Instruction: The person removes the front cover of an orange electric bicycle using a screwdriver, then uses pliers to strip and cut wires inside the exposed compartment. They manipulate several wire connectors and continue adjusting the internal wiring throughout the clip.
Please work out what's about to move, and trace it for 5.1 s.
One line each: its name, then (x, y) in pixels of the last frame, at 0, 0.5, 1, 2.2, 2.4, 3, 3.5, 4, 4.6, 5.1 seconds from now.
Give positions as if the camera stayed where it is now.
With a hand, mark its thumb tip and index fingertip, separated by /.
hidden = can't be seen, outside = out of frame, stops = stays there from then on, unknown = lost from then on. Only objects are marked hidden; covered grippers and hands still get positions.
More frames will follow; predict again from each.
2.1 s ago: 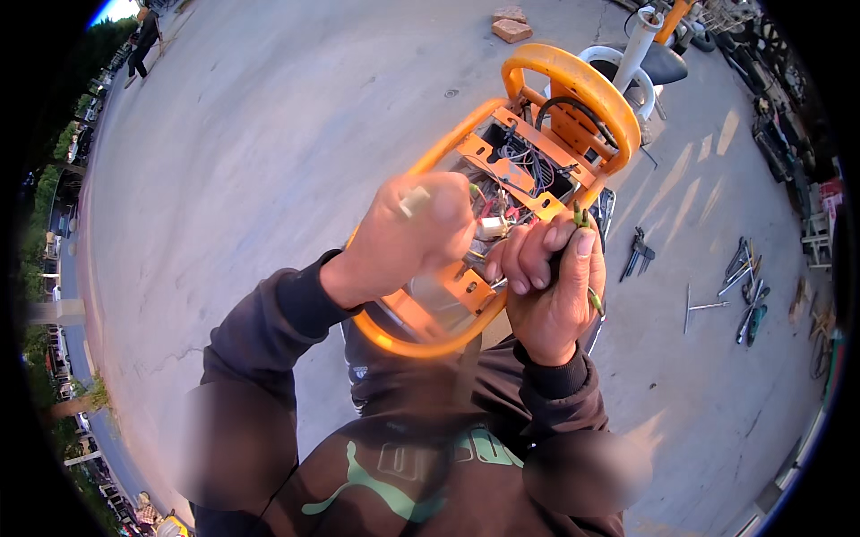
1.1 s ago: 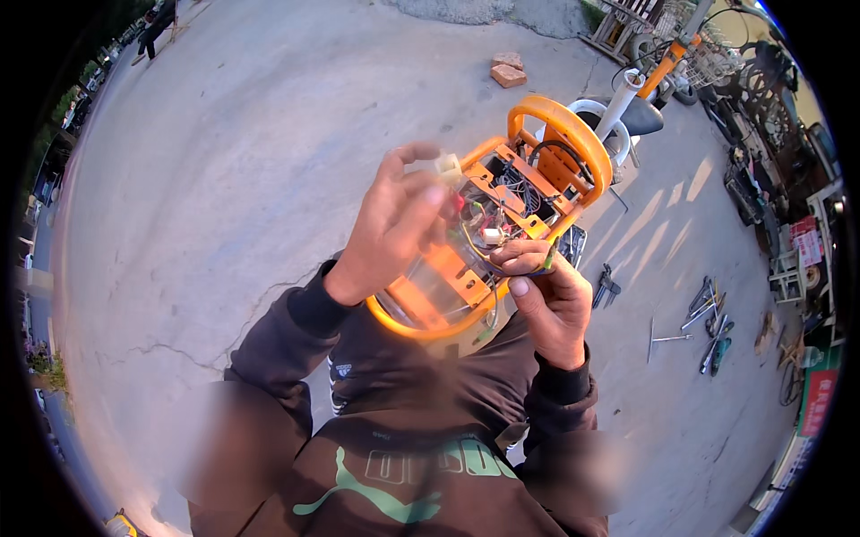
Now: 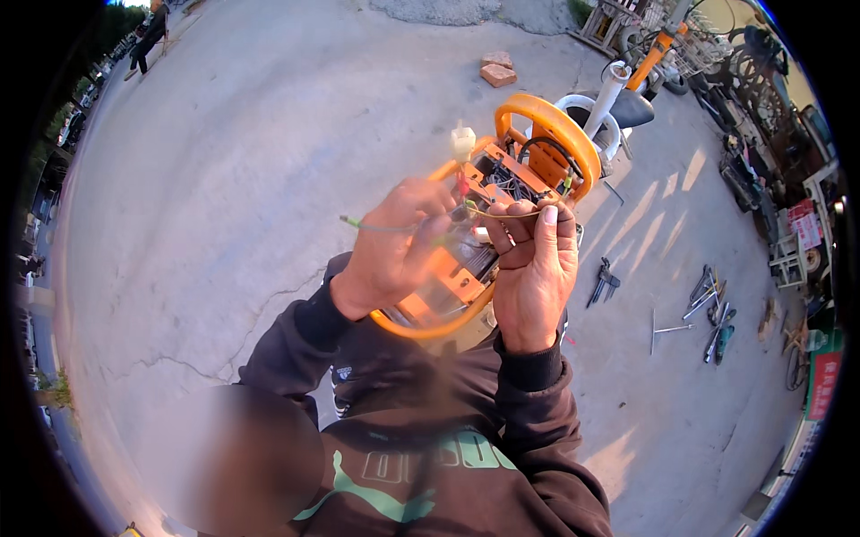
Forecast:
white plastic wire connector: (462, 140) (465, 140) (472, 179) (466, 196) (476, 195) (467, 184) (428, 272) (430, 278) (422, 297) (419, 294)
black cable with green-tipped colored wires: (468, 217) (479, 229) (467, 222) (447, 228) (456, 230) (463, 240) (447, 265) stops
left hand: (444, 219)/(443, 211) (388, 203)/(430, 224) (433, 252)/(403, 280) (363, 206)/(390, 227) (373, 216)/(445, 186) (414, 280)/(433, 277) (411, 307)/(392, 301) (414, 308)/(392, 305) (410, 325)/(377, 306) (409, 319)/(379, 306)
right hand: (554, 214)/(540, 204) (538, 161)/(520, 160) (536, 164)/(517, 168) (510, 203)/(495, 209) (525, 203)/(511, 201) (533, 193)/(518, 188) (473, 303)/(464, 299) (478, 303)/(468, 297) (501, 273)/(496, 282) (512, 259)/(506, 266)

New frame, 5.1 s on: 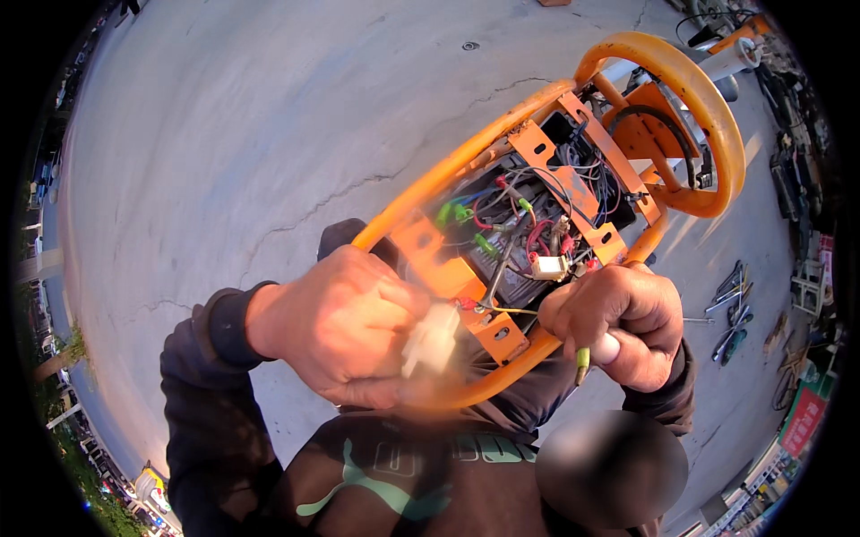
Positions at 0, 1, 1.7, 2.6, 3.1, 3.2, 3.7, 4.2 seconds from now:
white plastic wire connector: (430, 341) (574, 236) (405, 117) (506, 160) (521, 155) (528, 160) (542, 163) (548, 177)
black cable with green-tipped colored wires: (484, 306) (481, 358) (413, 224) (545, 329) (540, 343) (540, 352) (546, 336) (544, 359)
red-handled cutting pliers: hidden hidden (548, 343) (675, 339) (631, 221) (635, 238) (613, 255) (601, 268)
left hand: (413, 386)/(370, 355) (453, 452)/(422, 402) (426, 201)/(437, 183) (518, 203)/(543, 207) (535, 194)/(558, 201) (548, 200)/(566, 204) (559, 210)/(570, 184) (569, 230)/(577, 194)
right hand: (589, 343)/(575, 345) (552, 248)/(528, 254) (550, 338)/(562, 355) (668, 353)/(656, 319) (690, 289)/(685, 232) (696, 300)/(692, 246) (671, 307)/(668, 250) (647, 307)/(660, 278)

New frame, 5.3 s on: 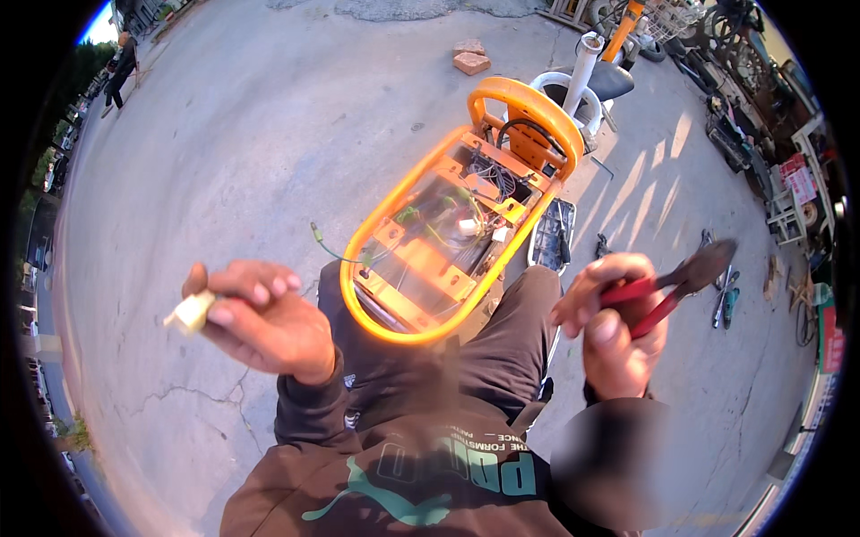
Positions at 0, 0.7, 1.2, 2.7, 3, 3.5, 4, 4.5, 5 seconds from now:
black cable with green-tipped colored wires: (396, 242) (398, 215) (413, 232) (353, 240) (355, 236) (332, 221) (315, 226) (296, 250) (314, 242)
red-handled cutting pliers: (665, 289) (596, 294) (551, 274) (548, 254) (521, 306) (516, 316) stops
left hand: (217, 316)/(209, 266) (423, 226)/(440, 202) (391, 251)/(386, 244) (382, 229)/(361, 251) (382, 234)/(356, 252) (361, 236)/(344, 248) (341, 237)/(325, 241) (306, 294)/(317, 281) (320, 314)/(326, 301)
right hand: (588, 336)/(580, 268) (591, 285)/(585, 298) (544, 282)/(554, 282) (548, 282)/(539, 271) (519, 319)/(515, 310) (515, 330)/(521, 328) (519, 329)/(523, 326) stops

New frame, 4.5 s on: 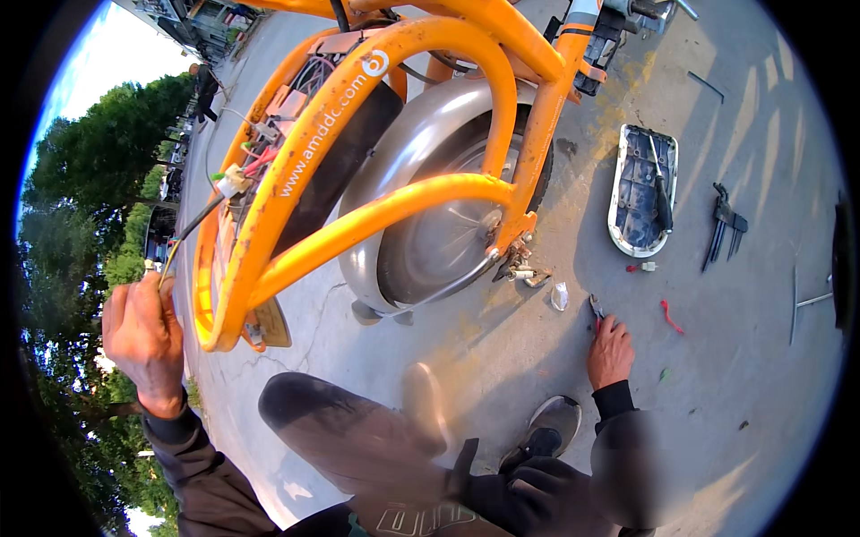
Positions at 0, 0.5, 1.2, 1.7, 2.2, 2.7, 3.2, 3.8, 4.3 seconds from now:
black cable with green-tipped colored wires: (177, 242) (184, 236) (211, 266) (216, 309) (256, 252) (242, 267) (239, 288) (191, 242) (184, 240)
red-handled cutting pliers: (599, 315) (600, 313) (422, 390) hidden hidden hidden hidden hidden hidden
left hand: (159, 284)/(152, 273) (160, 302)/(151, 291) (223, 360)/(184, 347) (199, 393)/(186, 383) (159, 255)/(149, 212) (349, 72)/(369, 69) (453, 63)/(480, 61) (457, 81)/(475, 76) (439, 69)/(460, 59)
right hand: (601, 328)/(611, 322) (598, 333)/(613, 317) (424, 353)/(386, 266) (272, 285)/(228, 229) (255, 204)/(263, 177) (248, 246)/(260, 223) (223, 293)/(244, 277) (215, 326)/(239, 329) (185, 332)/(210, 339)

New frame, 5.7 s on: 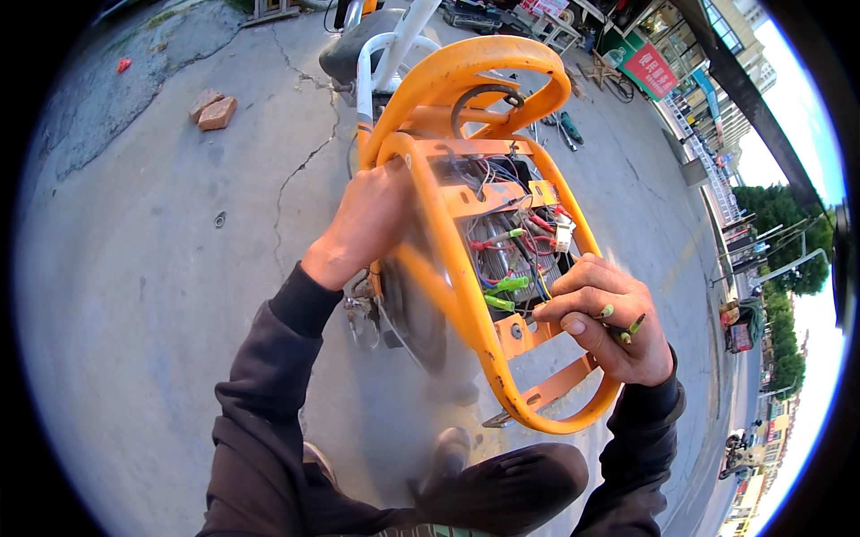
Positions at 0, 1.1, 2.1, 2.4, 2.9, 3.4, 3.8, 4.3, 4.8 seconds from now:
black cable with green-tipped colored wires: (554, 302) (532, 249) (483, 216) (485, 214) (383, 172) (385, 186) (379, 177) (408, 177) (410, 174)
left hand: (403, 195)/(415, 175) (409, 176)/(388, 185) (405, 189)/(385, 196) (406, 182)/(396, 178) (370, 173)/(355, 184) (403, 183)/(359, 217) (374, 183)/(360, 190) (405, 190)/(385, 194) (395, 178)/(375, 191)
right hand: (560, 324)/(547, 314) (541, 359)/(553, 269) (520, 266)/(500, 214) (515, 257)/(504, 227) (515, 280)/(512, 259) (514, 279)/(516, 254) (530, 250)/(523, 225) (507, 199)/(491, 178) (510, 198)/(481, 168)

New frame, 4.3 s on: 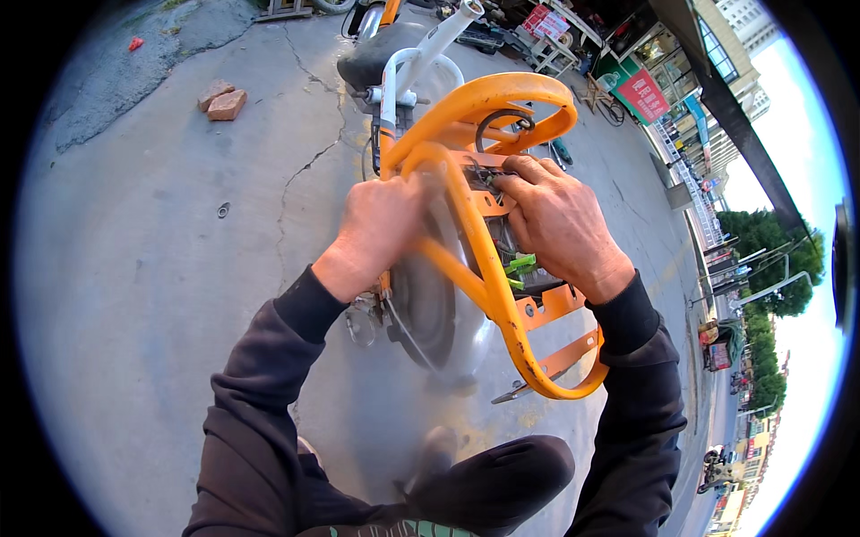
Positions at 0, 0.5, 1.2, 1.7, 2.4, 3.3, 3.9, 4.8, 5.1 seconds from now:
black cable with green-tipped colored wires: (427, 181) (431, 179) (417, 176) (415, 189) (319, 191) (462, 87) (498, 128) (354, 139) hidden
red-handled cutting pliers: hidden hidden hidden hidden hidden hidden (454, 295) (409, 429) (385, 320)
left hand: (424, 192)/(405, 194) (418, 180)/(396, 191) (414, 183)/(391, 192) (412, 190)/(393, 197) (321, 179)/(308, 189) (462, 49)/(464, 46) (516, 124)/(492, 117) (356, 161)/(360, 134) (356, 298)/(354, 306)
right hand: (517, 205)/(503, 187) (519, 204)/(497, 177) (516, 206)/(499, 179) (511, 204)/(494, 180) (511, 193)/(493, 173) (544, 307)/(560, 299) (456, 305)/(461, 294) (412, 445)/(395, 432) (379, 337)/(372, 326)

